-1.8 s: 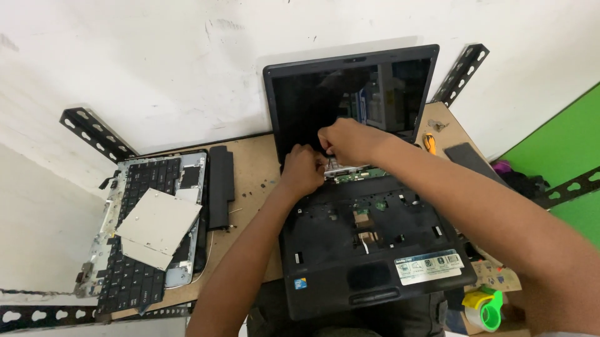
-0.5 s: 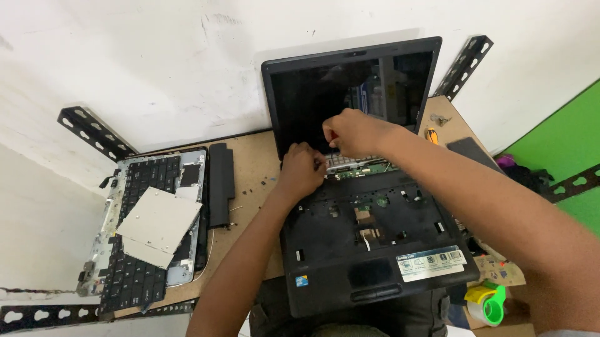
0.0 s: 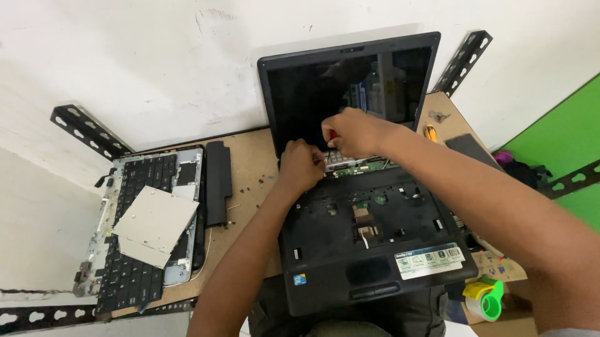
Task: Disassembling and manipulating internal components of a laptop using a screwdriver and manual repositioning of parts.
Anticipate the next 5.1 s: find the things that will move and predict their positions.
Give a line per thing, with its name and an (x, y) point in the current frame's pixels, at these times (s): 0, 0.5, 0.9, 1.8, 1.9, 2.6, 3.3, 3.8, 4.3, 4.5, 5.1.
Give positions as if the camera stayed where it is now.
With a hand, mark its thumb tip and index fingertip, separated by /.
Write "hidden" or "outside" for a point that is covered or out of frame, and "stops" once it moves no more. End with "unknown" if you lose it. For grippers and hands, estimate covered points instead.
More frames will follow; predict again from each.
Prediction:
left hand: (321, 161)/(319, 162) (321, 161)/(320, 163) (321, 161)/(320, 165) (319, 162)/(321, 161) (320, 162)/(321, 163) (311, 153)/(316, 153) (327, 161)/(324, 165) (327, 157)/(324, 163) (326, 157)/(322, 161) (325, 156)/(322, 160) (321, 161)/(317, 162)
right hand: (330, 146)/(333, 147) (332, 145)/(334, 147) (332, 147)/(335, 147) (329, 141)/(335, 145) (329, 140)/(335, 144) (327, 143)/(331, 146) (325, 144)/(331, 146) (335, 144)/(337, 146) (336, 156)/(346, 154) stops

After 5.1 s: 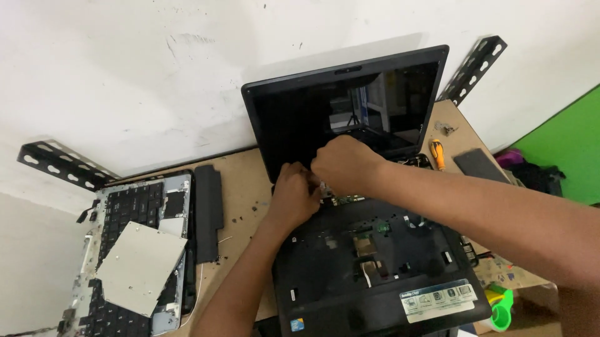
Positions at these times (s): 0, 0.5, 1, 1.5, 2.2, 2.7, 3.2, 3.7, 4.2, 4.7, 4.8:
small red-handled screwdriver: hidden hidden hidden hidden hidden (342, 155) (330, 162) (326, 167) (325, 170) stops
left hand: (316, 187)/(312, 187) (316, 187)/(312, 187) (316, 183)/(313, 184) (320, 185)/(318, 185) (320, 180)/(320, 182) (315, 181)/(320, 180) (314, 180)/(319, 182) (315, 181)/(322, 181) (318, 183)/(324, 182) stops
right hand: (332, 178)/(343, 177) (332, 180)/(340, 175) (326, 173)/(336, 171) (318, 166)/(334, 164) (331, 155)/(351, 161) (333, 162)/(334, 172) (323, 178)/(325, 180) (321, 178)/(327, 187) (325, 174)/(327, 187) (326, 177)/(322, 191) (326, 177)/(322, 190)

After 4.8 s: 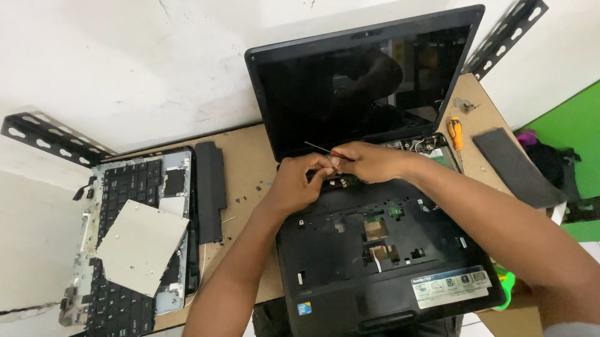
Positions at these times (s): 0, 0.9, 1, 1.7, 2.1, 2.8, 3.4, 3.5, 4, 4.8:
small red-handled screwdriver: (335, 154) (338, 144) (339, 144) (360, 138) (357, 148) (360, 141) (354, 142) (354, 142) (354, 142) (341, 145)
right hand: (336, 157)/(331, 171) (336, 149)/(339, 165) (336, 151)/(337, 165) (355, 140)/(359, 161) (365, 145)/(357, 155) (352, 146)/(349, 145) (344, 149)/(346, 149) (342, 148)/(347, 149) (345, 148)/(347, 148) (337, 148)/(345, 152)

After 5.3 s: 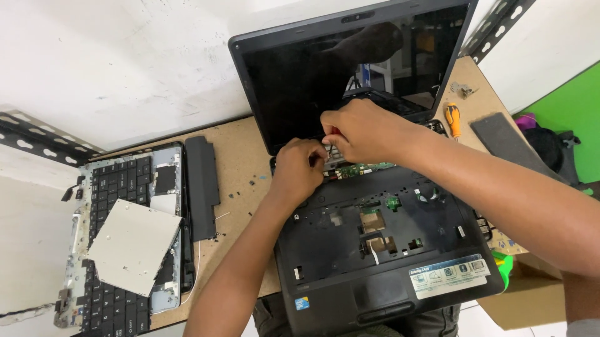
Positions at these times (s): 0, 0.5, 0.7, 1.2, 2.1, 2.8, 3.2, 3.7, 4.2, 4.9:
left hand: (320, 158)/(325, 158) (319, 157)/(324, 158) (319, 157)/(322, 159) (319, 159)/(322, 156) (316, 160)/(317, 161) (318, 161)/(317, 162) (318, 162)/(317, 158) (307, 168)/(305, 161) (317, 163)/(314, 157) (320, 161)/(315, 156)
right hand: (328, 138)/(337, 143) (329, 137)/(339, 141) (338, 145)/(341, 144) (338, 145)/(332, 133) (338, 150)/(350, 148) (340, 150)/(329, 138) (333, 145)/(348, 143) (333, 148)/(348, 143) (342, 148)/(348, 144) (357, 150)/(350, 150)

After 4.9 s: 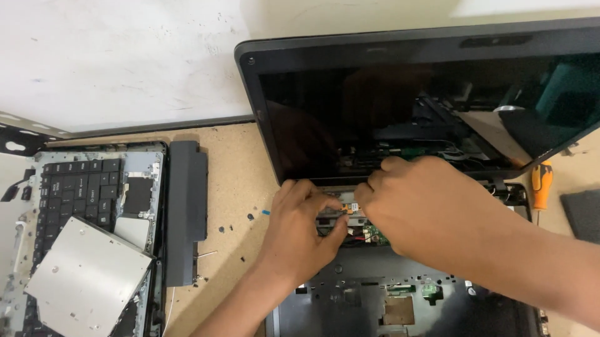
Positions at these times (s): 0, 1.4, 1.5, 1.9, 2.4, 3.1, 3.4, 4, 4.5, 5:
left hand: (345, 216)/(340, 207) (347, 216)/(345, 209) (345, 215)/(352, 202) (350, 217)/(344, 215) (342, 235)/(342, 231) (339, 239)/(336, 239) (340, 236)/(340, 227) (339, 237)/(336, 232) stops
right hand: (401, 214)/(390, 212) (390, 207)/(389, 211) (389, 210)/(388, 217) (396, 206)/(393, 208) (385, 205)/(358, 200) (408, 209)/(408, 222) (379, 201)/(402, 223) (376, 212)/(376, 205) (380, 209)/(395, 213) (363, 189)/(382, 192)

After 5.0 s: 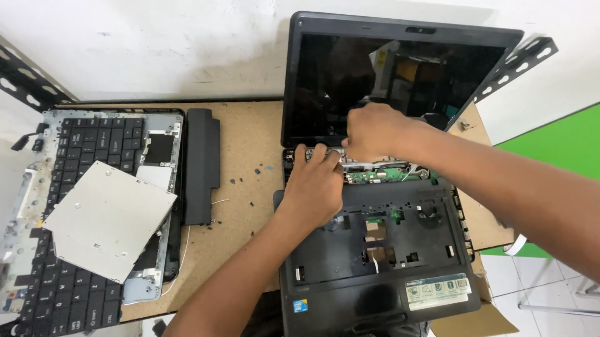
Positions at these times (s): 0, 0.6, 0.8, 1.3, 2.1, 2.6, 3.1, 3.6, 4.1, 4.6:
small red-handled screwdriver: hidden hidden hidden hidden (362, 149) (364, 142) (376, 143) (393, 145) (396, 145) (379, 146)
left hand: (335, 177)/(333, 177) (333, 179)/(331, 179) (332, 179)/(333, 177) (331, 177)/(334, 174) (341, 161)/(336, 164) (339, 161)/(340, 157) (342, 156)/(343, 155) (330, 167)/(331, 168) (337, 182)/(344, 174) (333, 184)/(342, 180)
right hand: (349, 148)/(361, 152) (358, 160)/(368, 159) (367, 154)/(369, 156) (361, 155)/(345, 137) (352, 159)/(357, 146) (356, 156)/(356, 143) (362, 153)/(361, 144) (376, 153)/(377, 144) (380, 149)/(379, 142) (365, 149)/(363, 146)

